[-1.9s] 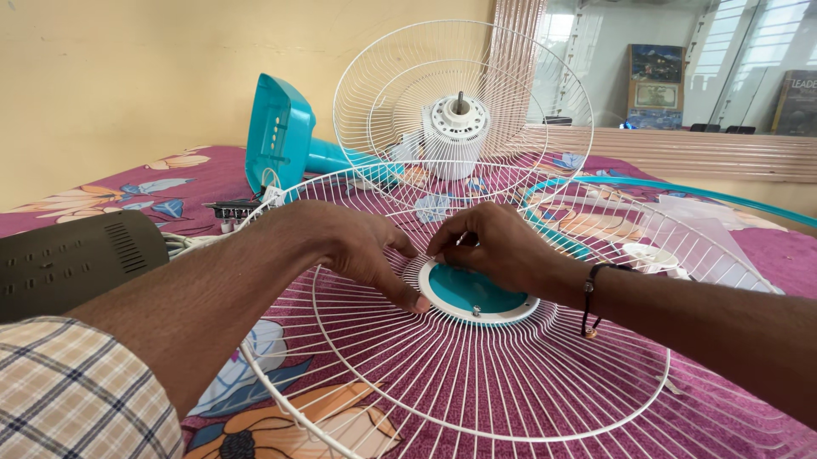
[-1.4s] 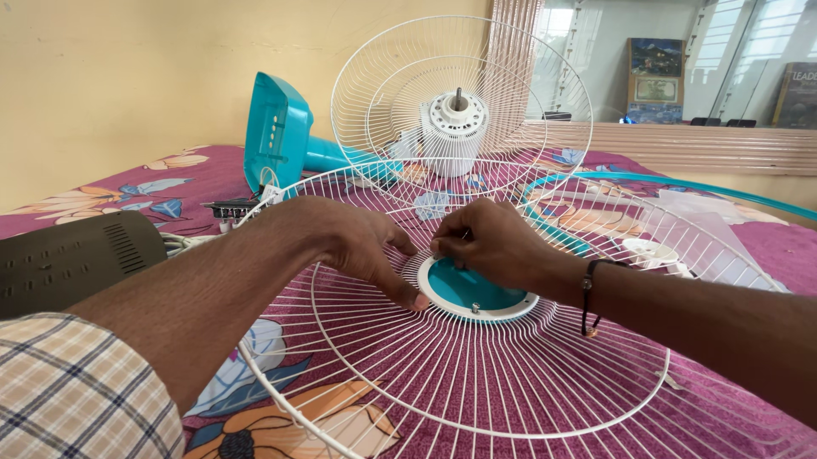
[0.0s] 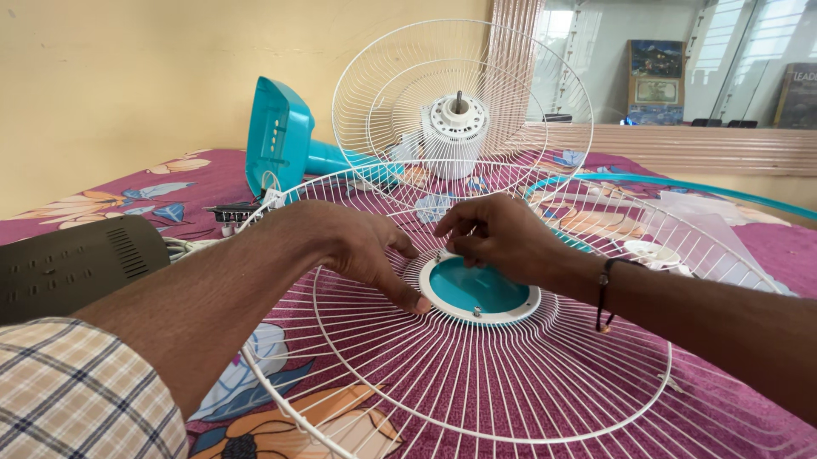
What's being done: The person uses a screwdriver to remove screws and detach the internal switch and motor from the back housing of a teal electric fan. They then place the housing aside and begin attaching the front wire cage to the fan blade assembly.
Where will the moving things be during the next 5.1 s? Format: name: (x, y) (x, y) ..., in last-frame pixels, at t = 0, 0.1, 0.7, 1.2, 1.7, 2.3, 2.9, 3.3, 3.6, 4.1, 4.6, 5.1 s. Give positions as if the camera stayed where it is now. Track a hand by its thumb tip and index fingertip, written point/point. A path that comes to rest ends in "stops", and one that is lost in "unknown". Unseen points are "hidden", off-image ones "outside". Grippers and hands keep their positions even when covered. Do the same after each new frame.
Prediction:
yellow-handled screwdriver: hidden hidden hidden (627, 278) (627, 278) (627, 278) (633, 281) (683, 273) (758, 253) (801, 135) (576, 91) (555, 188)
white wire fan cage with teal center: (480, 289) (481, 288) (477, 289) (475, 284) (464, 275) (459, 274) (456, 277) (458, 278) (456, 278) (459, 282) (474, 283) (478, 279)
left hand: (425, 315)/(401, 254) (425, 315)/(401, 254) (422, 314)/(400, 255) (421, 314)/(405, 255) (473, 264)/(448, 192) (512, 271)/(473, 242) (511, 264)/(472, 243) (510, 296)/(466, 251) (509, 306)/(461, 254) (497, 309)/(451, 244) (448, 269)/(432, 208) (455, 311)/(421, 244)
right hand: (453, 245)/(443, 238) (449, 252)/(435, 246) (431, 254)/(453, 260) (529, 171)/(524, 187) (788, 241)/(780, 230) (682, 292)/(697, 273) (655, 299)/(692, 251) (712, 275)/(728, 252) (801, 239)/(785, 254) outside/(811, 122) (590, 40)/(595, 61) (564, 148)/(565, 163)

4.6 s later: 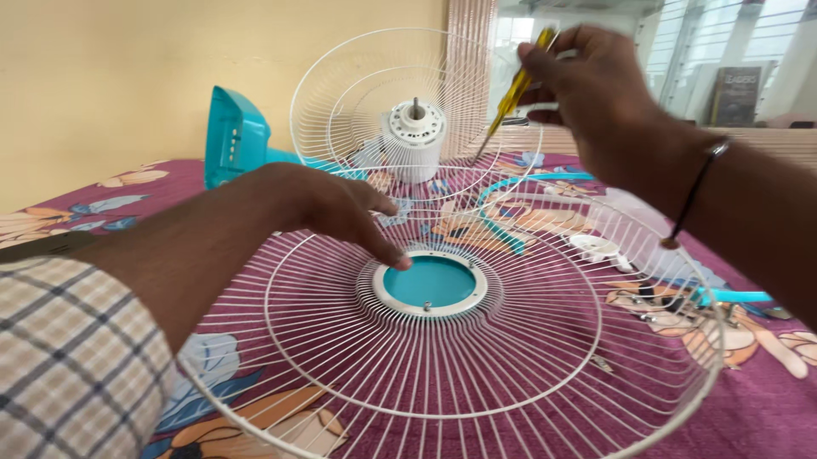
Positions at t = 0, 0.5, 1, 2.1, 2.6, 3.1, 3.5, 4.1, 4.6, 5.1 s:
yellow-handled screwdriver: (514, 93) (501, 186) (478, 204) (450, 231) (450, 231) (436, 227) (437, 233) (488, 193) (451, 230) (447, 236)
left hand: (402, 270)/(388, 210) (410, 311)/(379, 245) (406, 325)/(381, 255) (409, 320)/(377, 248) (410, 319)/(379, 248) (410, 319)/(379, 252) (409, 323)/(380, 258) (408, 321)/(379, 251) stops
right hand: (525, 44)/(532, 64) (508, 147)/(511, 162) (489, 167)/(490, 174) (453, 192)/(462, 192) (450, 191)/(463, 188) (427, 205)/(444, 181) (440, 210)/(427, 194) (491, 165)/(502, 157) (450, 200)/(465, 189) (444, 210)/(458, 188)

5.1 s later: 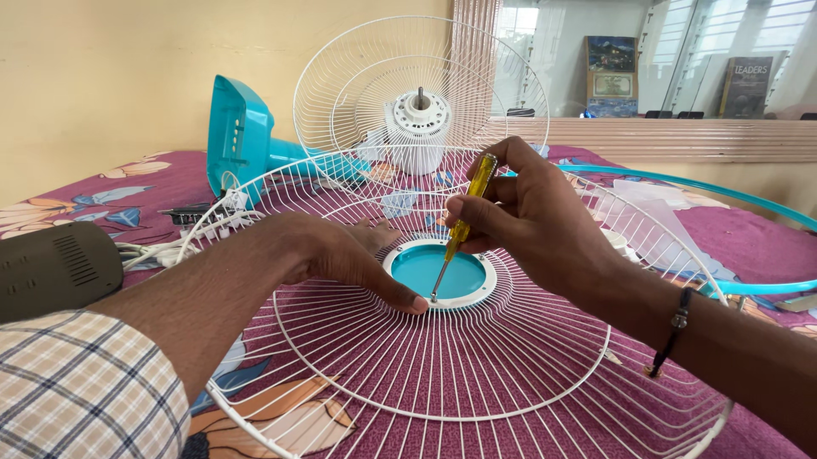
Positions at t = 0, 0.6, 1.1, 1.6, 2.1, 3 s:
left hand: (423, 311)/(390, 239) (424, 311)/(391, 240) (421, 309)/(389, 237) (422, 309)/(388, 237) (422, 308)/(388, 242) (418, 330)/(406, 272)
right hand: (459, 198)/(472, 176) (475, 205)/(438, 148) (474, 187)/(479, 174) (465, 195)/(466, 166) (463, 199)/(458, 164) (441, 204)/(432, 173)

